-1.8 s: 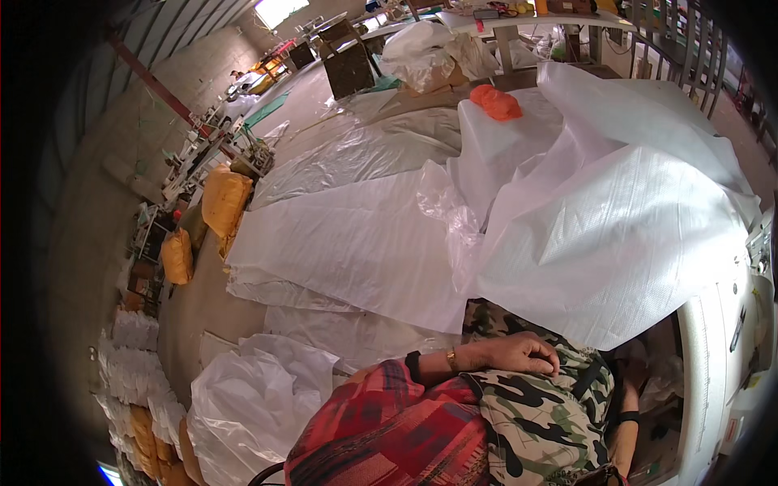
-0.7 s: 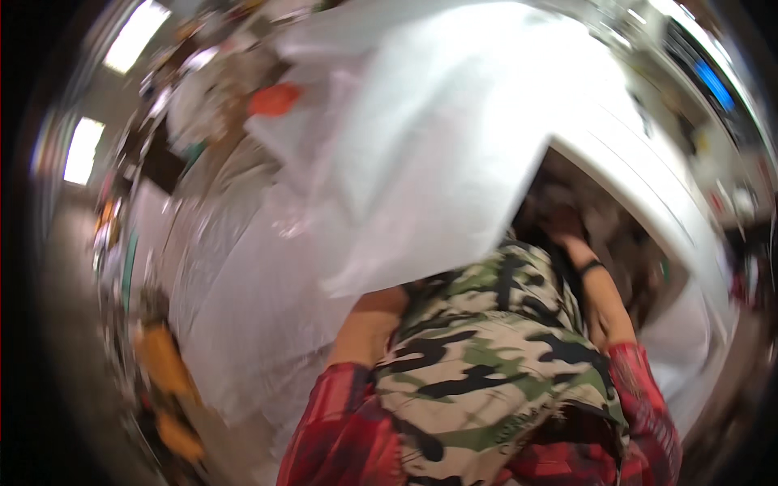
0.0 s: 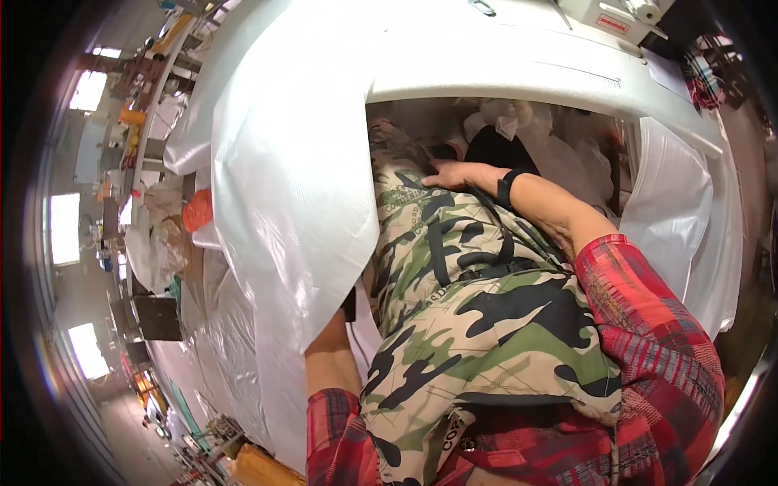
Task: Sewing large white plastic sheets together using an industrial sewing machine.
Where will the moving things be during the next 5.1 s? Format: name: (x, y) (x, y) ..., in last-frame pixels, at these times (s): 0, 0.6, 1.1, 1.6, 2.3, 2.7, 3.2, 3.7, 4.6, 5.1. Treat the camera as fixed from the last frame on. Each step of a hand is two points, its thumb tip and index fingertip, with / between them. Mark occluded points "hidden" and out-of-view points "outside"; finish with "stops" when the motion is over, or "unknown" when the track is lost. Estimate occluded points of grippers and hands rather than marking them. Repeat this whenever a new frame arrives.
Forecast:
large white woven plastic sheet: (295, 158) (295, 158) (295, 158) (295, 158) (295, 158) (295, 158) (295, 158) (286, 115) (308, 102) (340, 128)
left hand: (345, 226)/(339, 210) (373, 206)/(362, 192) (386, 203)/(373, 189) (410, 197)/(396, 182) (413, 200)/(399, 181) (408, 204)/(392, 183) (402, 207)/(382, 183) (342, 229)/(331, 159) (284, 117)/(275, 104) (273, 123)/(270, 108)
right hand: (420, 185)/(429, 168) (423, 127)/(429, 125) (456, 174)/(462, 166) (452, 173)/(457, 186) (473, 125)/(474, 124) (490, 139)/(495, 135) (540, 142)/(546, 135) (408, 140)/(401, 133) (388, 158)/(390, 180) (487, 123)/(492, 123)

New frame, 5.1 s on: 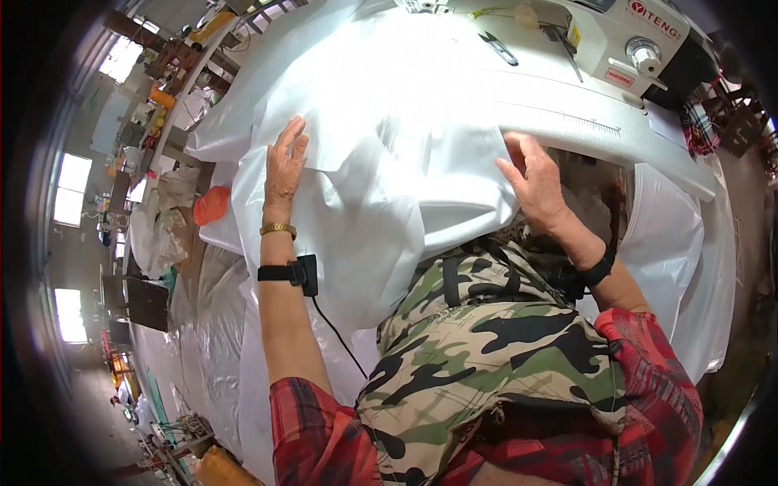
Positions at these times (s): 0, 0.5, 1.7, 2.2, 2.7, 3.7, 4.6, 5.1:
large white woven plastic sheet: (365, 152) (346, 117) (350, 143) (354, 138) (351, 143) (369, 130) (348, 106) (328, 44)
left hand: (306, 134)/(304, 121) (416, 175)/(388, 123) (403, 145)/(386, 158) (399, 150)/(377, 162) (416, 155)/(402, 164) (406, 149)/(406, 161) (411, 150)/(408, 164) (383, 80)/(374, 81)
right hand: (500, 162)/(504, 163) (409, 169)/(411, 175) (441, 223)/(457, 211) (441, 216)/(441, 204) (423, 212)/(433, 206) (494, 170)/(508, 146) (404, 229)/(422, 220) (267, 188)/(257, 178)

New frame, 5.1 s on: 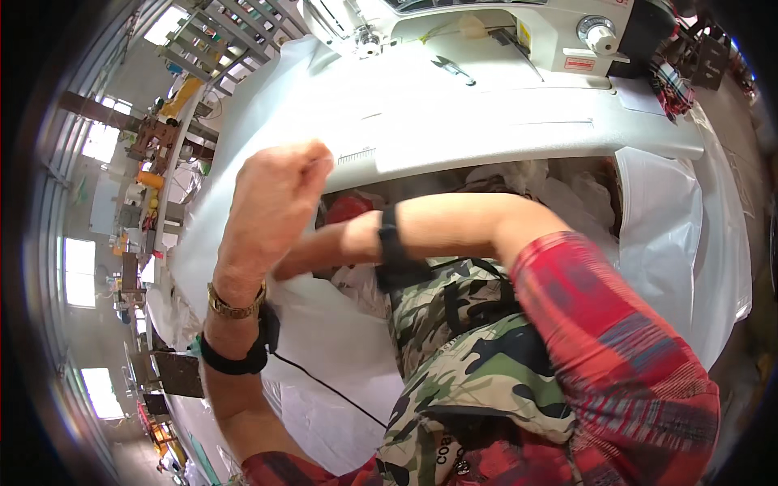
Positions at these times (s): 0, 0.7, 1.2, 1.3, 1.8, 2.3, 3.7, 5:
large white woven plastic sheet: (274, 134) (301, 225) (310, 244) (308, 245) (308, 252) (309, 246) (300, 234) (292, 174)
left hand: (325, 166)/(318, 168) (374, 239)/(381, 245) (379, 242)/(385, 248) (391, 245)/(390, 251) (393, 262)/(381, 267) (381, 289)/(384, 289) (375, 243)/(363, 223) (372, 145)/(369, 152)
right hand: (268, 270)/(256, 263) (377, 215)/(372, 210) (391, 228)/(383, 226) (393, 228)/(388, 225) (389, 227)/(385, 222) (388, 226)/(383, 222) (377, 187)/(369, 162) (379, 127)/(381, 112)

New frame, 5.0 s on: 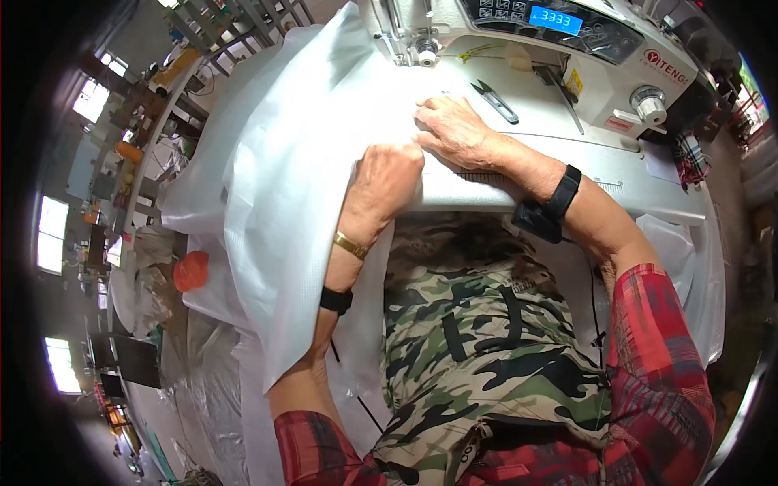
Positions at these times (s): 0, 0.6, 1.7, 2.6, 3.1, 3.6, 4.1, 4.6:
large white woven plastic sheet: (304, 170) (301, 162) (295, 155) (295, 178) (316, 196) (305, 193) (312, 199) (294, 225)
left hand: (407, 159)/(402, 165) (401, 155)/(396, 156) (399, 124)/(397, 127) (398, 121)/(393, 117) (386, 463)/(393, 438) (190, 194)/(191, 184) (241, 207)/(233, 215) (210, 242)/(192, 214)
right hand: (417, 138)/(420, 122) (419, 125)/(409, 116) (411, 132)/(409, 125) (408, 136)/(417, 121) (412, 141)/(421, 110) (401, 147)/(386, 141) (406, 138)/(400, 133) (420, 188)/(404, 173)

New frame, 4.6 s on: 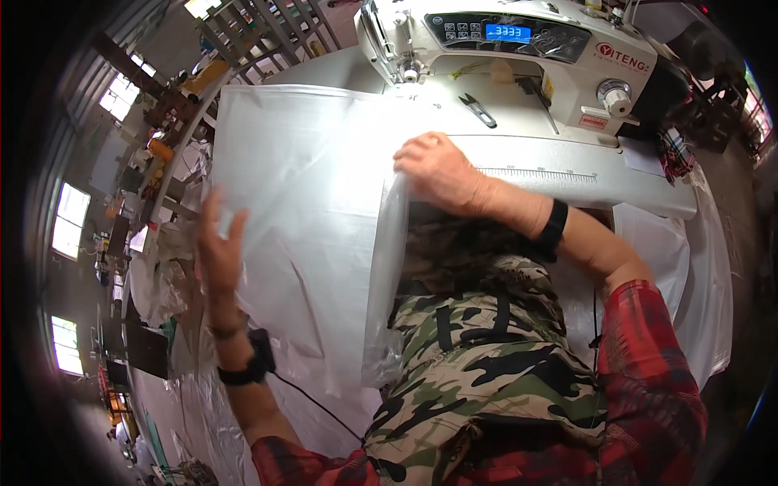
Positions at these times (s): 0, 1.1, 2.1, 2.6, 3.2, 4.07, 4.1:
large white woven plastic sheet: (310, 207) (298, 191) (335, 225) (339, 218) (337, 231) (340, 184) (343, 183)
left hand: (240, 211)/(227, 188) (255, 236)/(248, 218) (311, 264)/(319, 233) (362, 308)/(346, 294) (290, 321)/(286, 310) (352, 251)/(358, 245) (349, 251)/(355, 245)
right hand: (416, 183)/(402, 169) (370, 266)/(389, 269) (448, 294)/(455, 295) (442, 292)/(442, 301) (450, 291)/(436, 286) (489, 267)/(469, 262) (489, 265)/(469, 260)

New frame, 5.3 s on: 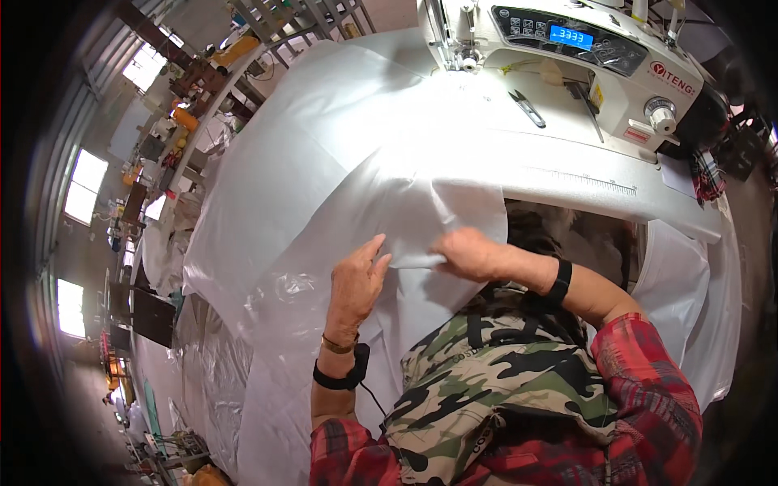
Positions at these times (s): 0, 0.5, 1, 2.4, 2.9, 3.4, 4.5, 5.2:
large white woven plastic sheet: (353, 170) (340, 179) (337, 181) (349, 203) (361, 185) (384, 169) (388, 214) (393, 201)
left hand: (384, 257)/(378, 238) (376, 258)/(373, 237) (370, 258)/(362, 241) (329, 217)/(314, 184) (291, 205)/(294, 193) (347, 176)/(357, 196) (455, 284)/(464, 277) (447, 252)/(445, 263)
right hand: (441, 268)/(440, 256) (392, 215)/(396, 219) (397, 224)/(403, 223) (494, 249)/(500, 257) (489, 252)/(494, 262) (481, 254)/(485, 265) (468, 275)/(476, 271) (474, 287)/(468, 278)

